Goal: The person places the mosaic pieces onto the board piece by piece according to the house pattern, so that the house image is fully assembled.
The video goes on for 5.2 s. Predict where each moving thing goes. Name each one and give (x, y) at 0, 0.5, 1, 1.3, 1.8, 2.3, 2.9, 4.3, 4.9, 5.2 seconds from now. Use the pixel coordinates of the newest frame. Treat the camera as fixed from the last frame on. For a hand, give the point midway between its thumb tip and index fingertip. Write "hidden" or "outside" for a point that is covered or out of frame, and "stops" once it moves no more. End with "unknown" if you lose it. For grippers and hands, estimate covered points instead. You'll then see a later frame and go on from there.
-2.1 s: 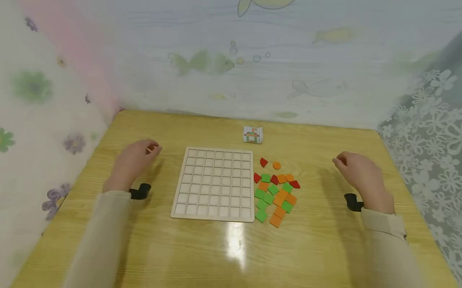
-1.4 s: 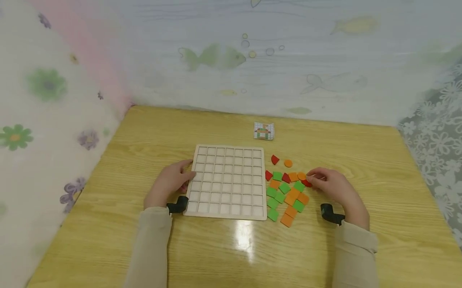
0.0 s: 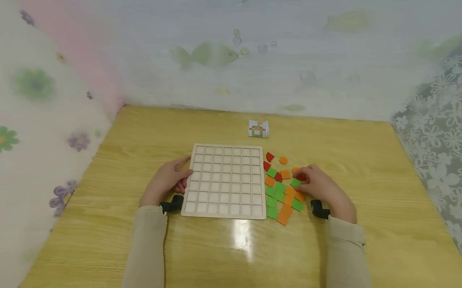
green square tile: (295, 183) (295, 184) (293, 182) (287, 181) (263, 182) (243, 184) (222, 188) (200, 208) stops
right hand: (292, 183) (292, 184) (290, 180) (283, 179) (260, 182) (240, 183) (219, 185) (196, 204) (198, 201) (207, 191)

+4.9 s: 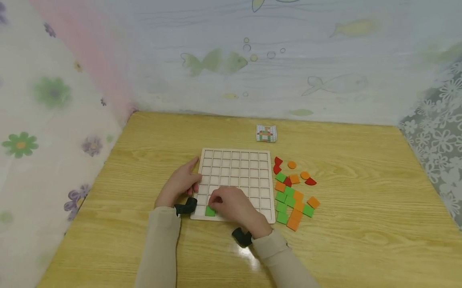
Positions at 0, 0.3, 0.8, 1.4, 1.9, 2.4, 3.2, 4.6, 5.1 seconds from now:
green square tile: (281, 177) (281, 177) (281, 177) (281, 177) (281, 177) (280, 178) (278, 175) (232, 188) (215, 197)
right hand: (208, 205) (217, 195) (239, 185) (259, 175) (277, 174) (278, 178) (275, 173) (230, 187) (214, 195)

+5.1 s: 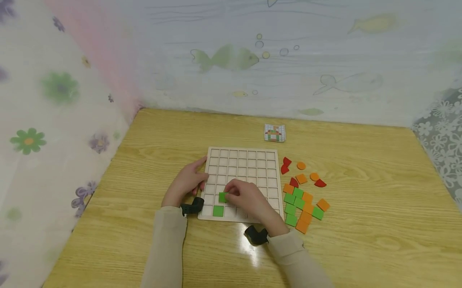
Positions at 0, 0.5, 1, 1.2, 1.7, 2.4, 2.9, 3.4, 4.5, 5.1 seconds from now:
right hand: (222, 195) (218, 196) (218, 197) (219, 196) (218, 195) (236, 187) (254, 181) (265, 179) (289, 190) (296, 195)

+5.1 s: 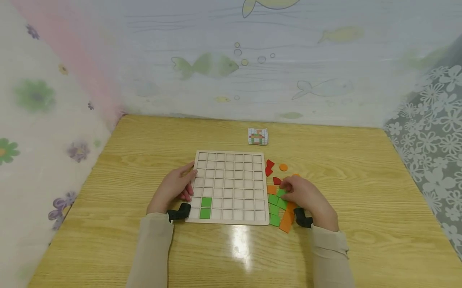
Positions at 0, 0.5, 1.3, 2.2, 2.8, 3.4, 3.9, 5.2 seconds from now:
green square tile: (281, 193) (280, 193) (282, 182) (265, 177) (241, 182) (225, 178) (213, 180) (206, 185)
right hand: (279, 193) (277, 192) (277, 184) (262, 176) (240, 183) (225, 177) (212, 178) (205, 185)

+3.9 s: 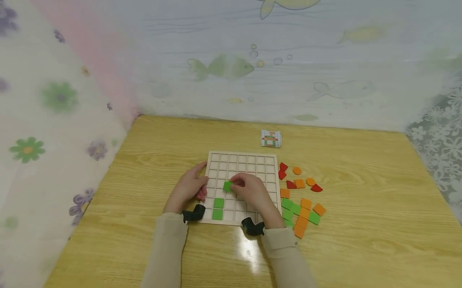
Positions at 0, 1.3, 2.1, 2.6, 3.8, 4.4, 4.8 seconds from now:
green square tile: (227, 186) (220, 192) stops
right hand: (227, 185) (220, 192) (221, 191) (235, 190) (283, 179) (299, 183) (297, 184)

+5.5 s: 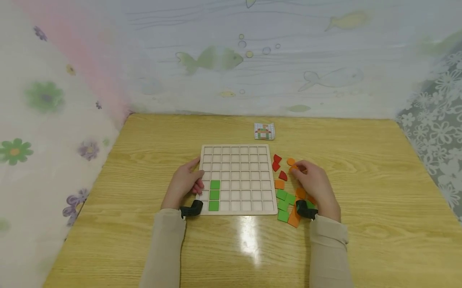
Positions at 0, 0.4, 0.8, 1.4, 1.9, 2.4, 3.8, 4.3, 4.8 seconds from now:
orange square tile: (293, 169) (285, 166) (273, 174) (260, 176) (249, 182) (245, 184) (226, 199) (224, 202) (224, 205)
right hand: (289, 168) (281, 165) (271, 173) (256, 175) (246, 181) (240, 183) (222, 196) (221, 198) (222, 202)

